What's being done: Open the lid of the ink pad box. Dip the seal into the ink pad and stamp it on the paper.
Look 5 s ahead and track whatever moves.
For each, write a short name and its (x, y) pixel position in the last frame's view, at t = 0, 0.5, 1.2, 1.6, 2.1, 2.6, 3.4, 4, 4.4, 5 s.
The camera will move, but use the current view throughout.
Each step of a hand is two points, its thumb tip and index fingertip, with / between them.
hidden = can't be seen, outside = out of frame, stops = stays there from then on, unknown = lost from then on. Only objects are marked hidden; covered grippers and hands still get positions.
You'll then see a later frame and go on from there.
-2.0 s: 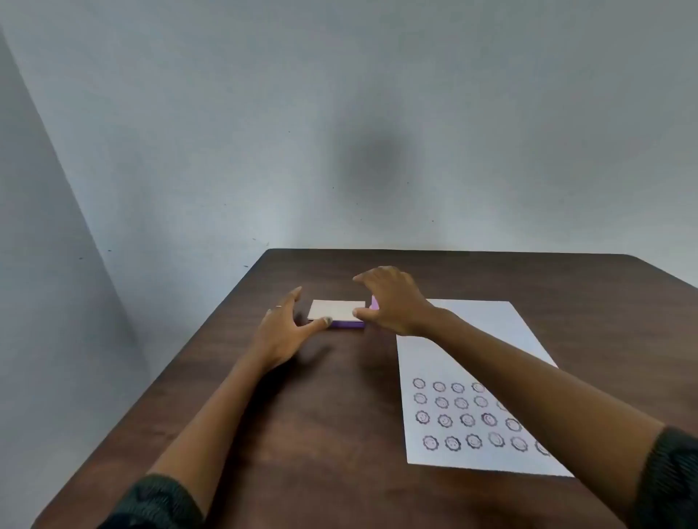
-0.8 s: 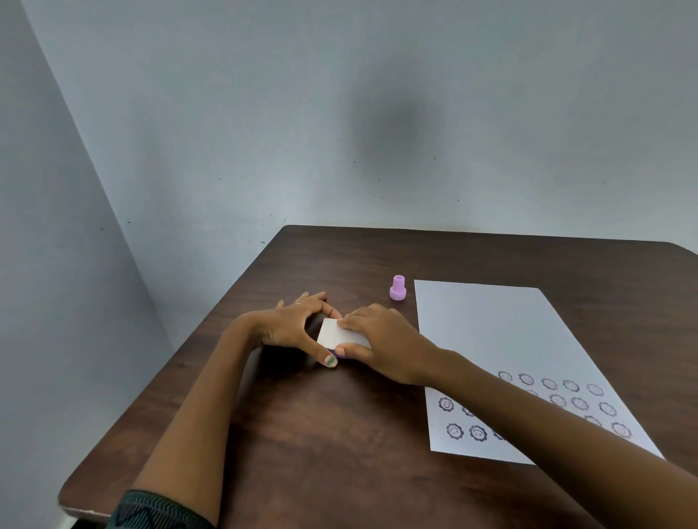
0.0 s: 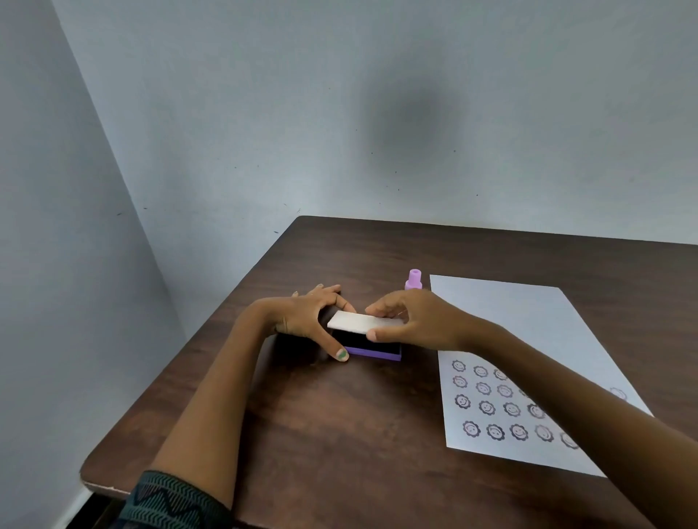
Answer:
purple ink pad box: (369, 345) (369, 337) (369, 339) (366, 339) (395, 344) stops
white ink pad lid: (364, 323) (372, 297) (370, 305) stops
small pink stamp: (414, 279) (414, 279) (414, 279) (414, 279) (416, 285) (427, 331) (470, 295) (468, 296) (484, 284) (488, 286)
stamp cap with yellow smiley: (413, 291) (413, 291) (413, 291) (413, 291) (414, 294) (424, 344) (456, 292) (454, 291) (441, 291) (432, 335)
left hand: (345, 358)/(355, 320) (350, 353)/(354, 290) (350, 356)/(348, 283) (355, 350)/(357, 284) (373, 301)/(363, 277) (398, 294)/(393, 277) (451, 302)/(451, 266) (453, 300)/(450, 276) (443, 300)/(442, 277) (439, 322)/(439, 304)
right hand: (366, 328)/(363, 311) (382, 276)/(380, 273) (388, 287)/(391, 277) (414, 265)/(411, 254) (413, 275)/(414, 272) (418, 328)/(417, 312) (476, 298)/(459, 285) (476, 300)/(459, 288) (486, 285)/(484, 273) (494, 282)/(491, 275)

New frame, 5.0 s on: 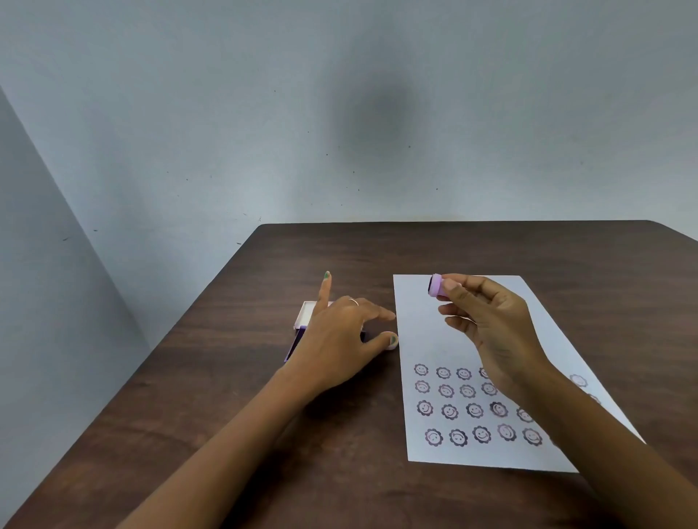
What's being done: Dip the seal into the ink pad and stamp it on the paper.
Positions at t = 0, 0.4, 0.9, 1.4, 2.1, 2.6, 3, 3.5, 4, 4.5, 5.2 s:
purple ink pad box: (294, 346) (294, 346) (328, 350) (327, 355) (322, 361) (314, 362) (320, 362) stops
small pink stamp: (440, 286) (434, 288) (391, 312) (287, 334) (286, 349) stops
left hand: (397, 326)/(397, 307) (315, 293)/(310, 257) (305, 369)/(310, 311) (302, 370)/(309, 320) stops
right hand: (446, 280)/(444, 273) (441, 282)/(438, 278) (413, 308)/(405, 291) (300, 328)/(306, 313) (286, 344)/(288, 331) (291, 349)/(288, 333) (294, 339)/(292, 325) (292, 338)/(290, 326) (292, 342)/(290, 329) (292, 337)/(292, 324) (290, 348)/(289, 332)

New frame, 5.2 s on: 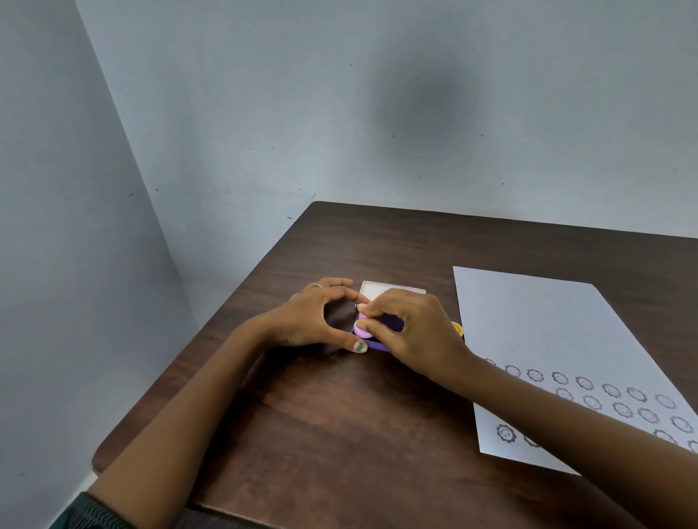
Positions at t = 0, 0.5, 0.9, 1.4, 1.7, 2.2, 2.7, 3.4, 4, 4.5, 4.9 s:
small pink stamp: (363, 326) (364, 323) (397, 269) (456, 267) (559, 277) (694, 305) (677, 355) (659, 368) (659, 371) stops
left hand: (364, 346)/(371, 299) (362, 345)/(369, 297) (364, 348)/(373, 298) (374, 339)/(373, 286) (374, 292)/(365, 273) (618, 359)/(590, 304) (635, 424)/(593, 334) (626, 424)/(589, 336) stops
right hand: (358, 323)/(357, 308) (358, 320)/(361, 304) (412, 261)/(403, 257) (474, 263)/(447, 252) (578, 276)/(566, 262) outside (669, 348)/(672, 336) (652, 364)/(645, 347) (649, 369)/(647, 355) (644, 372)/(643, 353) (652, 371)/(650, 355)

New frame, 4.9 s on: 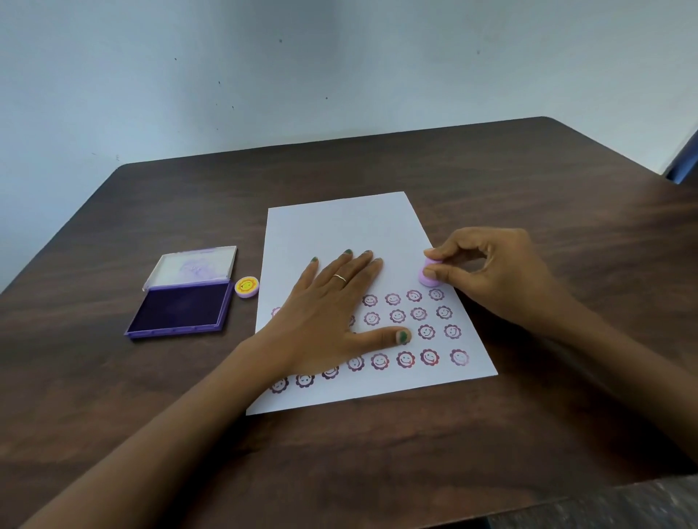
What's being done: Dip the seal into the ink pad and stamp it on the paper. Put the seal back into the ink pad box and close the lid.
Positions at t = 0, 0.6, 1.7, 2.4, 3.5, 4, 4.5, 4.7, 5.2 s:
small pink stamp: (430, 273) (431, 274) (431, 273) (492, 216) (309, 205) (313, 204) (304, 203) (299, 206) (300, 208)
stamp cap with yellow smiley: (246, 286) (246, 286) (246, 286) (246, 286) (247, 287) (258, 250) (273, 201) (280, 204) (285, 208)
left hand: (400, 331)/(383, 252) (399, 331)/(383, 252) (399, 333)/(382, 255) (398, 335)/(383, 254) (264, 292)/(257, 268) (274, 249)/(268, 237) (271, 198)/(272, 182) (277, 201)/(278, 182) (281, 203)/(279, 183)
right hand: (427, 272)/(428, 256) (426, 273)/(430, 253) (425, 275)/(429, 255) (514, 207)/(510, 202) (316, 190)/(321, 182) (324, 193)/(326, 183) (320, 206)/(312, 191) (316, 209)/(307, 192) (312, 210)/(305, 194)

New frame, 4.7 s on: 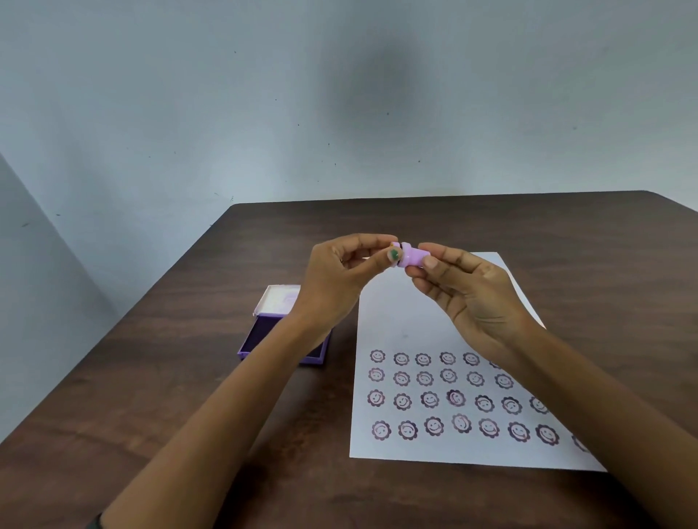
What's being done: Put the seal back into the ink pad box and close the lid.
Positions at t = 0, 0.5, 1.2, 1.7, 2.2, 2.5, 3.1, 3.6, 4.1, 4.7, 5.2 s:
purple ink pad box: (281, 340) (281, 340) (281, 340) (281, 340) (281, 340) (280, 346) (283, 343) (284, 341) (283, 342) (280, 351) (280, 358)
white ink pad lid: (279, 300) (279, 300) (279, 300) (279, 300) (279, 300) (279, 300) (293, 303) (300, 298) (278, 302) (252, 338) (264, 343)
small pink stamp: (413, 256) (414, 259) (406, 266) (379, 299) (365, 293) stops
stamp cap with yellow smiley: (396, 253) (399, 257) (393, 266) (371, 305) stops
left hand: (395, 250)/(394, 233) (399, 252)/(397, 234) (343, 231)/(351, 243) (274, 298)/(264, 266) (279, 352)/(281, 270) (272, 366)/(281, 274) (280, 364)/(281, 276) (269, 363)/(263, 263) (270, 364)/(262, 265) (268, 362)/(285, 305) (260, 363)/(280, 313)
right hand: (432, 261)/(421, 244) (427, 262)/(418, 246) (419, 264)/(416, 249) (387, 289)/(386, 272) (357, 281)/(358, 271) (350, 283)/(359, 263) (307, 281)/(309, 280) (322, 269)/(322, 273) (296, 270)/(288, 270) (284, 338)/(270, 328) (270, 340)/(269, 307)

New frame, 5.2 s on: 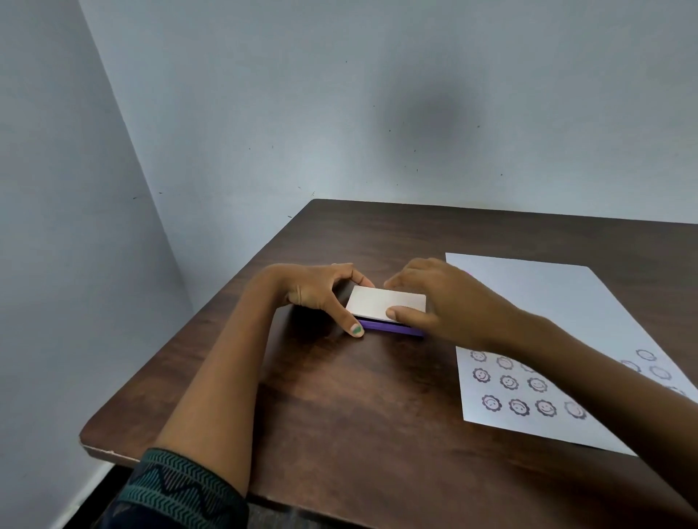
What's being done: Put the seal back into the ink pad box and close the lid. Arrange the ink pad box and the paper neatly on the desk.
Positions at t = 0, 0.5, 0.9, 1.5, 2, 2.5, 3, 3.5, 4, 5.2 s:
purple ink pad box: (385, 326) (382, 324) (380, 326) (380, 326) (378, 326) (393, 326) (409, 326) hidden hidden hidden
white ink pad lid: (385, 304) (384, 305) (384, 305) (382, 307) (381, 306) (391, 302) (399, 310) (400, 306) (399, 304) (435, 297)
left hand: (361, 330)/(376, 291) (360, 331)/(373, 292) (360, 331)/(373, 292) (362, 330)/(373, 296) (369, 318)/(376, 292) (396, 289)/(401, 278) (391, 301)/(402, 279) (403, 305)/(413, 280) (406, 304)/(394, 278) (472, 345)/(446, 299)
right hand: (382, 306)/(378, 279) (387, 331)/(372, 275) (384, 329)/(375, 280) (385, 322)/(378, 289) (383, 320)/(375, 292) (398, 319)/(397, 305) (411, 318)/(395, 298) (418, 339)/(410, 331) (438, 345)/(416, 313) (586, 327)/(596, 307)

